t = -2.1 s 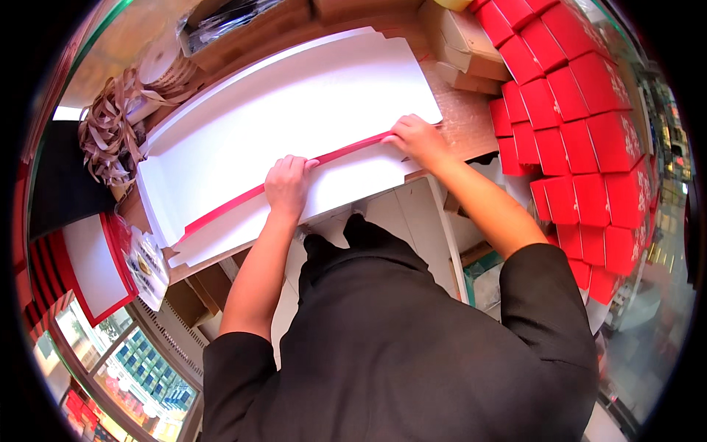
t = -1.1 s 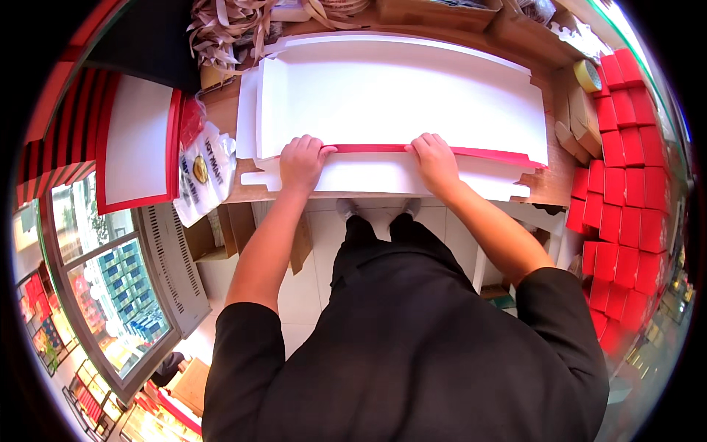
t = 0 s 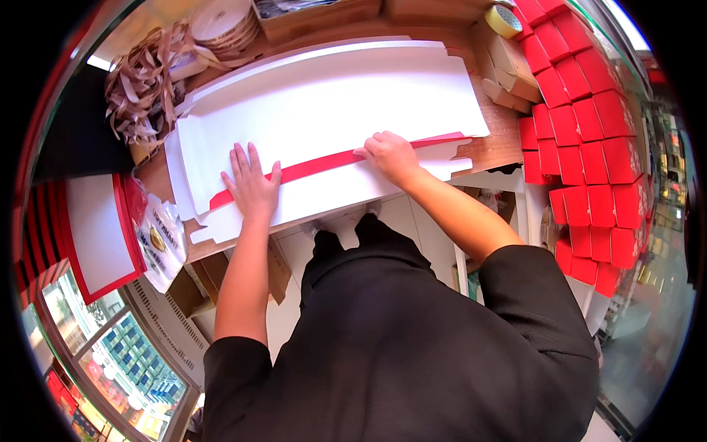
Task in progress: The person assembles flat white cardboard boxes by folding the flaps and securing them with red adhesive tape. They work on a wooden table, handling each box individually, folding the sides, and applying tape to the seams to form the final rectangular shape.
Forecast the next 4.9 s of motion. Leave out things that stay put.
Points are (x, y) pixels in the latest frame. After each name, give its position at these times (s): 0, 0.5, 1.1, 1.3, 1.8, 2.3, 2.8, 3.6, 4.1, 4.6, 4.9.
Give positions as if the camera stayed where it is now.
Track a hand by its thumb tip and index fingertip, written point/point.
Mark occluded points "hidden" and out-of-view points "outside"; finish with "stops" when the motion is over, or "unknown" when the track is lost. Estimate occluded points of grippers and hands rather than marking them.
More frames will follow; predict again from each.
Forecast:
red and white cardboard box tray: (326, 115) (343, 108) (343, 108) (337, 108) (335, 108) (331, 106) (335, 109) (263, 125) (252, 139) (244, 130) (245, 129)
left hand: (275, 165)/(247, 145) (267, 168)/(243, 146) (265, 171)/(241, 150) (285, 163)/(259, 143) (289, 170)/(261, 150) (248, 174)/(222, 158) (272, 190)/(270, 173) (362, 207)/(351, 190) (326, 221)/(321, 210) (320, 206)/(319, 202) (320, 205)/(318, 199)
right hand: (359, 153)/(376, 152) (413, 150)/(431, 150) (410, 145)/(431, 108) (412, 142)/(432, 109) (393, 137)/(415, 108) (424, 131)/(444, 107) (483, 107)/(485, 104) (377, 179)/(375, 183) (368, 166)/(361, 165) (342, 155)/(338, 153) (351, 165)/(351, 162)

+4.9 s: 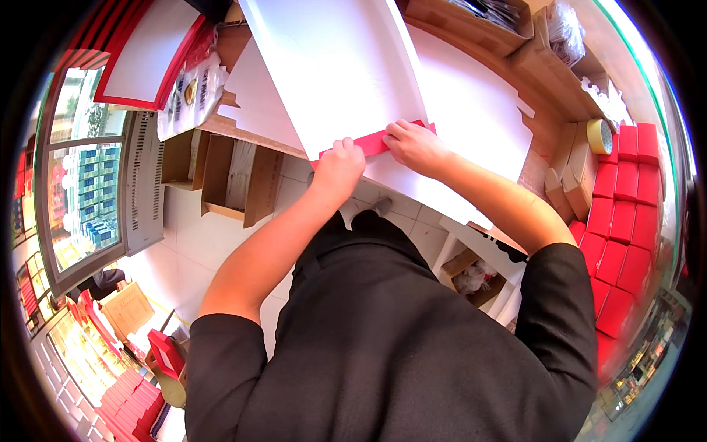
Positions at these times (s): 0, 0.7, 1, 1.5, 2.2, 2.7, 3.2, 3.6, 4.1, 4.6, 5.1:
red and white cardboard box tray: (337, 57) (336, 62) (334, 61) (332, 60) (327, 45) (327, 56) (274, 60) (274, 56) (287, 61) (297, 70) (293, 61)
left hand: (346, 163)/(349, 157) (338, 162)/(336, 156) (336, 141)/(331, 137) (359, 140)/(352, 142) (355, 144)/(349, 143) (333, 165)/(325, 143) (247, 192)/(235, 180) (253, 187)/(243, 180) (293, 185)/(296, 178) (251, 200)/(237, 180) (251, 187)/(256, 177)
right hand: (397, 152)/(399, 149) (407, 141)/(402, 135) (400, 120)/(396, 115) (370, 135)/(380, 135) (382, 122)/(392, 129) (431, 146)/(434, 119) (383, 164)/(366, 146) (382, 155)/(369, 156) (389, 177)/(385, 169) (425, 163)/(413, 148) (427, 164)/(408, 149)

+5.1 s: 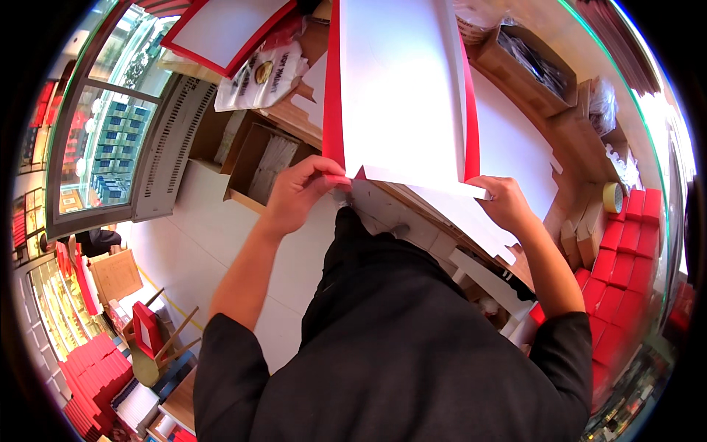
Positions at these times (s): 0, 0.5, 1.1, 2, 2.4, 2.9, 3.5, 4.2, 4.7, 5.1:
red and white cardboard box tray: (400, 77) (408, 87) (405, 89) (409, 78) (406, 80) (415, 74) (421, 70) (413, 69) (397, 73) (397, 77)
left hand: (334, 179)/(341, 171) (347, 188)/(353, 176) (355, 172)/(361, 169) (359, 165)/(363, 165) (371, 166)/(367, 159) (390, 174)/(382, 172) (384, 175)/(389, 171) (370, 168)/(368, 167) (397, 163)/(401, 162) (398, 163)/(400, 163)
right hand: (480, 198)/(468, 183) (470, 190)/(463, 182) (451, 177)/(450, 176) (451, 170)/(444, 171) (441, 172)/(443, 168) (434, 178)/(431, 177) (417, 179)/(417, 177) (441, 171)/(436, 167) (433, 174)/(427, 161) (451, 172)/(445, 162)

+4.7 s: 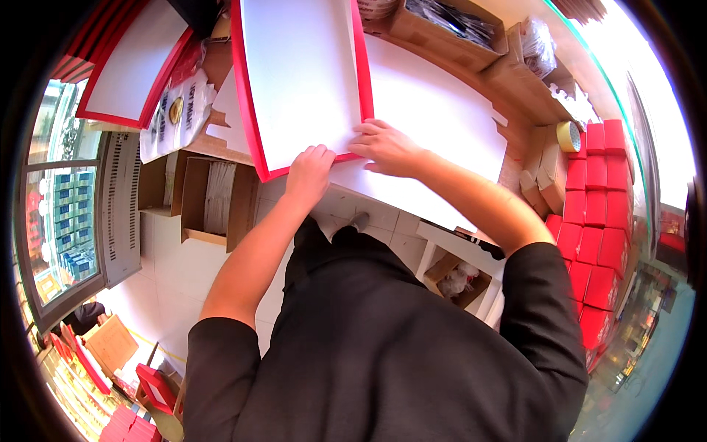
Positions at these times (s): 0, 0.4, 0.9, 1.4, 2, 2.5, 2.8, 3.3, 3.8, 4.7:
red and white cardboard box tray: (300, 72) (301, 76) (299, 57) (332, 104) (347, 108) (293, 79) (292, 86) (300, 83) (297, 81) (296, 96)
left hand: (325, 164)/(329, 162) (326, 164)/(328, 163) (298, 143)/(287, 124) (304, 197)/(309, 179) (260, 88)/(256, 94) (233, 130)/(241, 124) (242, 162)/(251, 157) (264, 177)/(253, 168) (256, 171)/(256, 153) (252, 201)/(259, 189)
right hand: (365, 164)/(355, 153) (382, 157)/(373, 149) (372, 104)/(375, 91) (447, 91)/(445, 86) (445, 40)/(458, 14) (359, 154)/(357, 148) (369, 156)/(371, 151) (368, 166)/(376, 159) (363, 167)/(367, 164) (376, 183)/(368, 175)

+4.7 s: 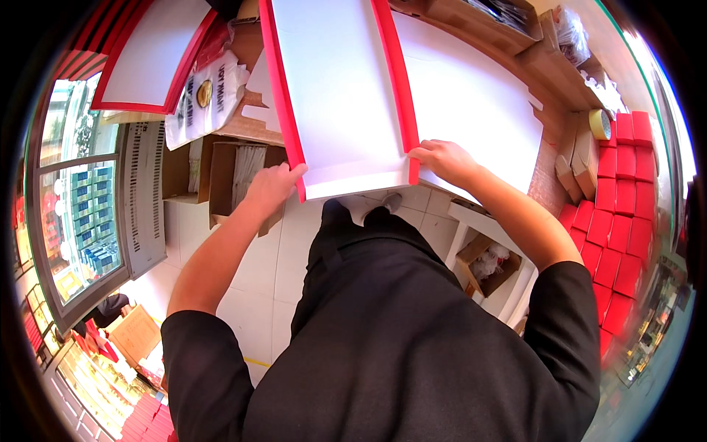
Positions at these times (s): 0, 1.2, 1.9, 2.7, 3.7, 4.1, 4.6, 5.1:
red and white cardboard box tray: (337, 75) (340, 65) (340, 66) (340, 63) (339, 47) (339, 48) (362, 38) (364, 41)
left hand: (292, 182)/(299, 170) (297, 155)/(300, 152) (295, 168)/(301, 150) (306, 160)/(308, 159) (323, 132)/(318, 121) (325, 148)/(320, 149) (375, 138)/(382, 131) (349, 143)/(360, 137)
right hand: (422, 163)/(413, 155) (414, 138)/(409, 133) (414, 150)/(406, 134) (408, 144)/(398, 141) (395, 124)/(390, 121) (410, 135)/(407, 132) (399, 140)/(394, 141) (396, 140)/(392, 139)

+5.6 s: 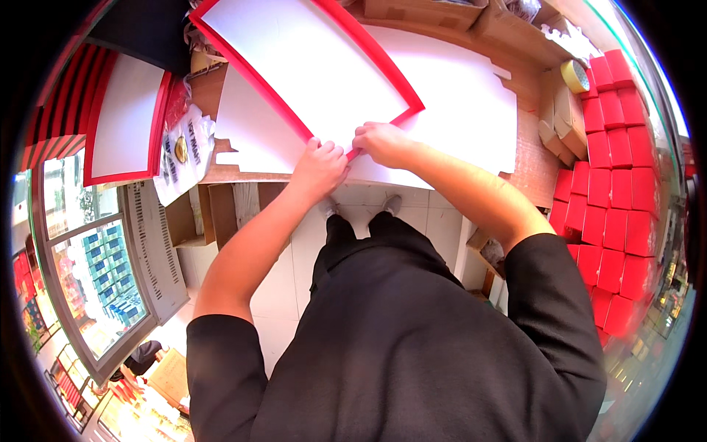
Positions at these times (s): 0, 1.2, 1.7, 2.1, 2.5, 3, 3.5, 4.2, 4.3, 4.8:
red and white cardboard box tray: (307, 61) (267, 81) (266, 80) (261, 66) (272, 62) (284, 74) (247, 135) (107, 171) (93, 158) (116, 117)
left hand: (345, 172)/(336, 165) (307, 166)/(312, 160) (312, 161)/(313, 159) (313, 165)/(314, 159) (243, 129)/(233, 124) (257, 157)/(252, 153) (237, 266)/(226, 252) (131, 288)/(117, 283) (109, 262)/(99, 256) (100, 175)/(96, 172)
right hand: (366, 151)/(364, 153) (349, 152)/(333, 143) (359, 154)/(345, 141) (353, 163)/(346, 149) (338, 93)/(344, 85) (353, 133)/(352, 126) (305, 198)/(294, 190) (158, 163)/(155, 162) (144, 146)/(143, 140) (308, 165)/(307, 160)

